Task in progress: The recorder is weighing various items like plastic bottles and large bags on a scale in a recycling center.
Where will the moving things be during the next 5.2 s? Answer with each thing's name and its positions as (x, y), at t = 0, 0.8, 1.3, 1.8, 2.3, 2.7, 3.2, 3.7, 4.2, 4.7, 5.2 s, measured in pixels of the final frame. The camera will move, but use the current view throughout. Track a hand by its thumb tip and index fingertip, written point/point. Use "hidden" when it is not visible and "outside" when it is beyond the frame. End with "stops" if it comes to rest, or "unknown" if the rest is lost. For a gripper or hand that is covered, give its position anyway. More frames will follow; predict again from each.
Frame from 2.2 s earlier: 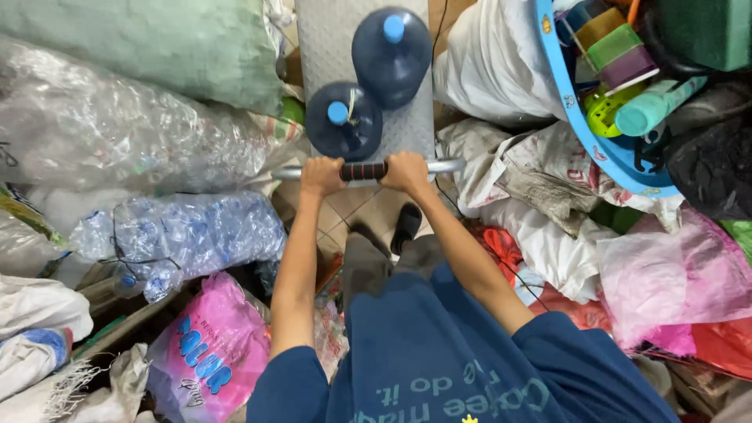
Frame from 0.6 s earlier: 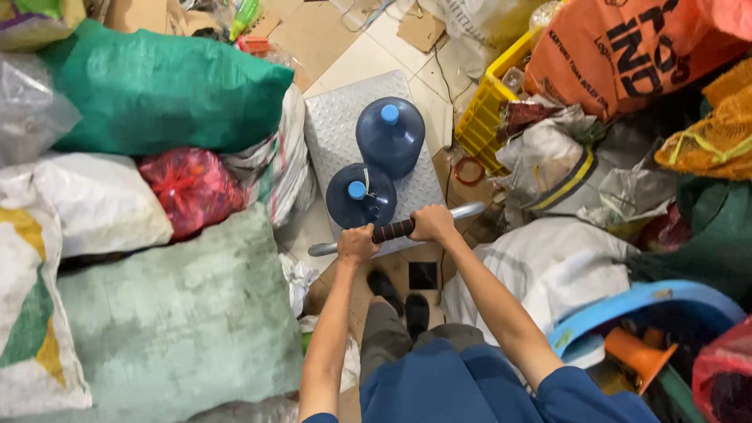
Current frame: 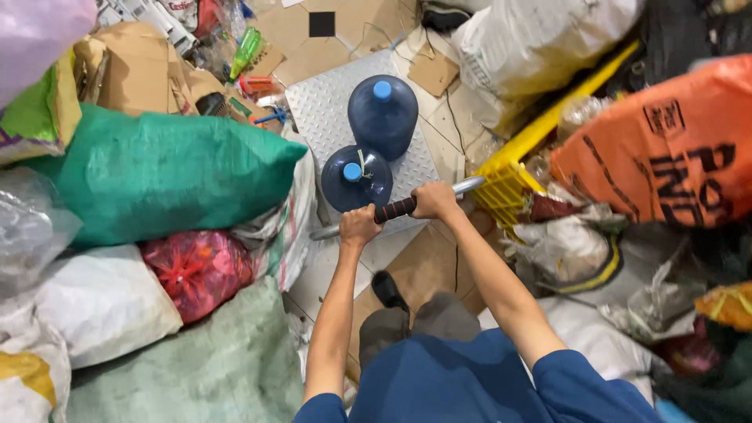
metal platform trolley: (362, 147) outside outside outside outside stops
blue water jug with strap: (356, 179) (321, 45) outside outside outside outside outside outside outside outside outside
blue water jug: (383, 116) outside outside outside outside outside outside outside outside outside outside
left hand: (382, 218)/(372, 215) (340, 49)/(331, 42) outside outside outside outside outside outside outside outside outside
right hand: (416, 209)/(418, 202) (370, 25)/(375, 20) outside outside outside outside outside outside outside outside outside

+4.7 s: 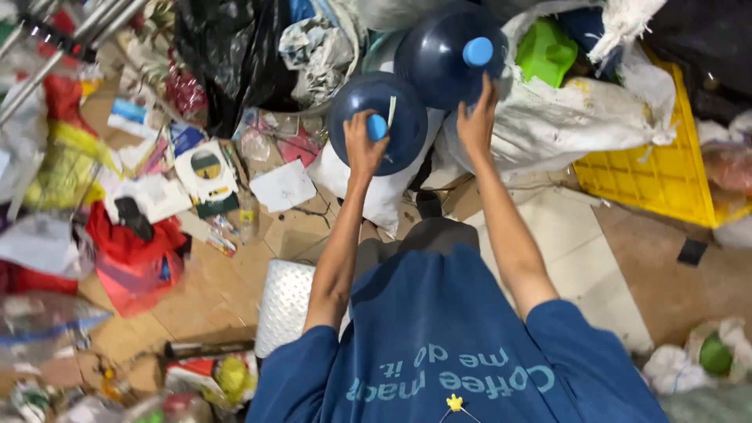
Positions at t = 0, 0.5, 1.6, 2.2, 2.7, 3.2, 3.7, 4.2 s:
blue water jug with strap: (377, 123) (371, 112) (351, 112) stops
blue water jug: (452, 56) (455, 58) (455, 58) (455, 58) (455, 58) (455, 58) (454, 47) (438, 65)
white woven sack of plastic containers: (570, 94) (570, 94) (570, 94) (595, 115) (620, 135) (629, 127) (615, 80) (597, 71)
left hand: (385, 138)/(374, 113) (379, 108)/(362, 74) (436, 188)/(437, 173) (526, 205)/(524, 193) (517, 209)/(513, 199) (509, 183)/(506, 170) (496, 67)/(506, 44) (433, 47)/(432, 11)
right hand: (461, 102)/(486, 71) (452, 198)/(474, 179) (515, 217)/(531, 205) (597, 153)/(599, 148) (611, 190)/(617, 187) (605, 198)/(613, 188) (588, 173)/(591, 168) (584, 159)/(587, 157)

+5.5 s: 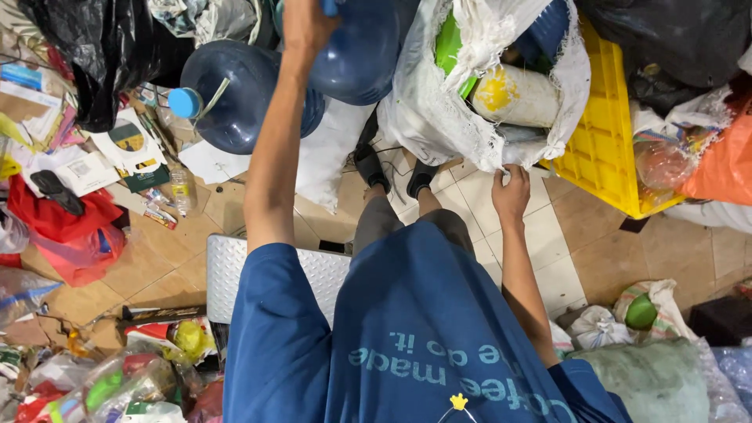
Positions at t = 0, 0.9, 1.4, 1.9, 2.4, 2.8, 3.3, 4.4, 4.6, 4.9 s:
blue water jug: (353, 47) (340, 41) (344, 36) (328, 42) (322, 38) (329, 34) (318, 49) stops
white woven sack of plastic containers: (488, 82) (490, 86) (493, 88) (483, 86) (486, 85) (493, 84) (508, 79) (498, 144) (477, 174) (403, 262)
left hand: (339, 19)/outside (347, 36)/outside (359, 40)/(359, 7) (332, 55)/(327, 25) (320, 38)/outside (351, 39)/(344, 7) (428, 80)/(416, 54) (438, 204)/(434, 208) (418, 225)/(421, 226) (362, 298)/(361, 285)
right hand: (498, 171)/(504, 167) (496, 168)/(502, 163) (499, 172)/(506, 167) (501, 175)/(508, 168) (494, 172)/(501, 165) (499, 173)/(508, 163) (554, 87)/(571, 72) (581, 126)/(581, 127) (567, 134)/(565, 135) (444, 226)/(452, 220)

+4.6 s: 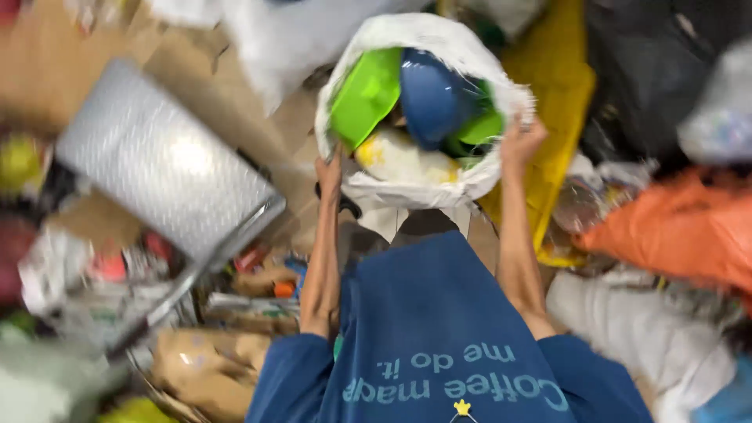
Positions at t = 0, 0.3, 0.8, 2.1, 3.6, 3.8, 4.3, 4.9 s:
metal platform trolley: (176, 170) (176, 170) (176, 170) (176, 170) (61, 291) (25, 300) (18, 275) outside
white woven sack of plastic containers: (417, 112) (291, 137) outside (106, 326) (133, 247) (122, 263) (126, 259) (89, 309)
left hand: (336, 145)/(338, 152) (230, 173)/(239, 166) (24, 306)/(30, 290) (136, 379)/(115, 384) (175, 316)/(181, 310) (134, 331)/(123, 331) (117, 307)/(128, 300) (99, 368)/(106, 359)
right hand: (513, 109)/(511, 115) (353, 65)/(365, 75) outside (138, 291)/(132, 279) outside (20, 327)/outside (146, 218)/(145, 206) (100, 236)/(99, 224)

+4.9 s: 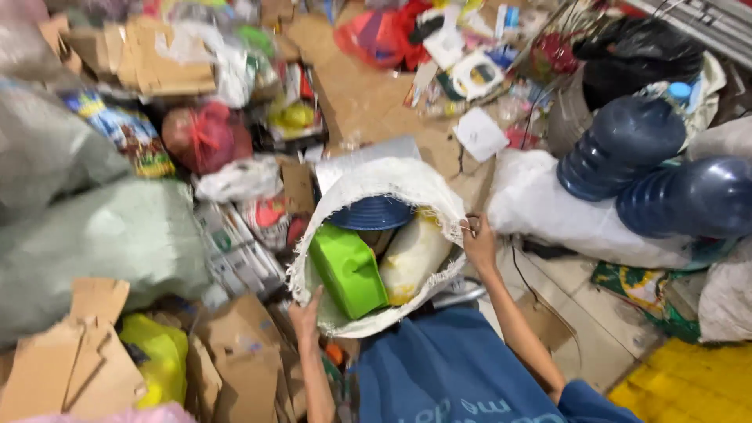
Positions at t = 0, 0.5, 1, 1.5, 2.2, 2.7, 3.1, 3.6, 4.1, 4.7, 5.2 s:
metal platform trolley: (364, 165) (369, 179) (355, 197) (422, 335) (482, 373) (518, 389) (528, 408) outside outside outside outside
white woven sack of plastic containers: (378, 247) (399, 255) (409, 252) (418, 262) (442, 302) (462, 316) (465, 356) (516, 412) outside outside outside
left hand: (318, 287)/(313, 284) (332, 339)/(321, 332) (354, 333)/(349, 333) (365, 332)/(360, 339) (387, 374)/(383, 382) (406, 396)/(401, 400) (414, 418)/outside outside outside outside outside
right hand: (463, 221)/(468, 215) (467, 285)/(479, 276) (479, 285)/(491, 273) (489, 284)/(499, 281) (525, 323)/(535, 311) (554, 343)/(563, 338) (558, 366)/(567, 358) (604, 414)/(605, 402) outside outside outside

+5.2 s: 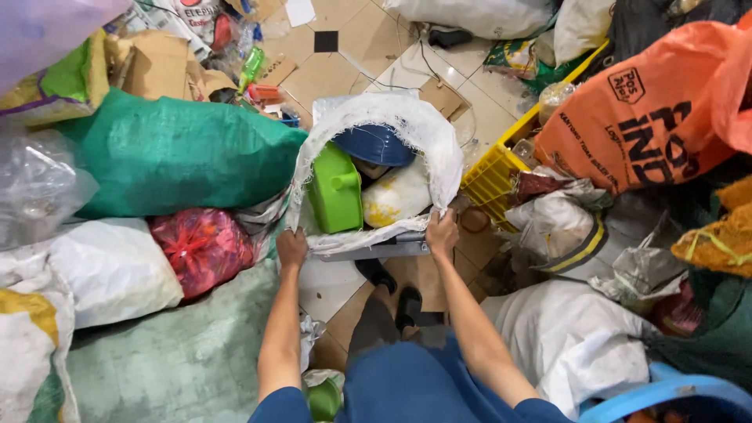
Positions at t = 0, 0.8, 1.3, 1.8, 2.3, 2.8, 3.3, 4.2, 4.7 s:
metal platform trolley: (382, 244) (418, 322) (412, 378) (373, 299) (339, 365) outside outside outside outside
white woven sack of plastic containers: (376, 176) (400, 253) (392, 298) (402, 368) outside outside outside outside outside
left hand: (300, 227)/(295, 237) (322, 308)/(317, 318) (305, 365)/(302, 373) outside outside outside outside outside outside
right hand: (436, 210)/(444, 211) (464, 294)/(471, 293) (454, 355)/(466, 349) (472, 411)/(478, 406) outside outside outside outside outside

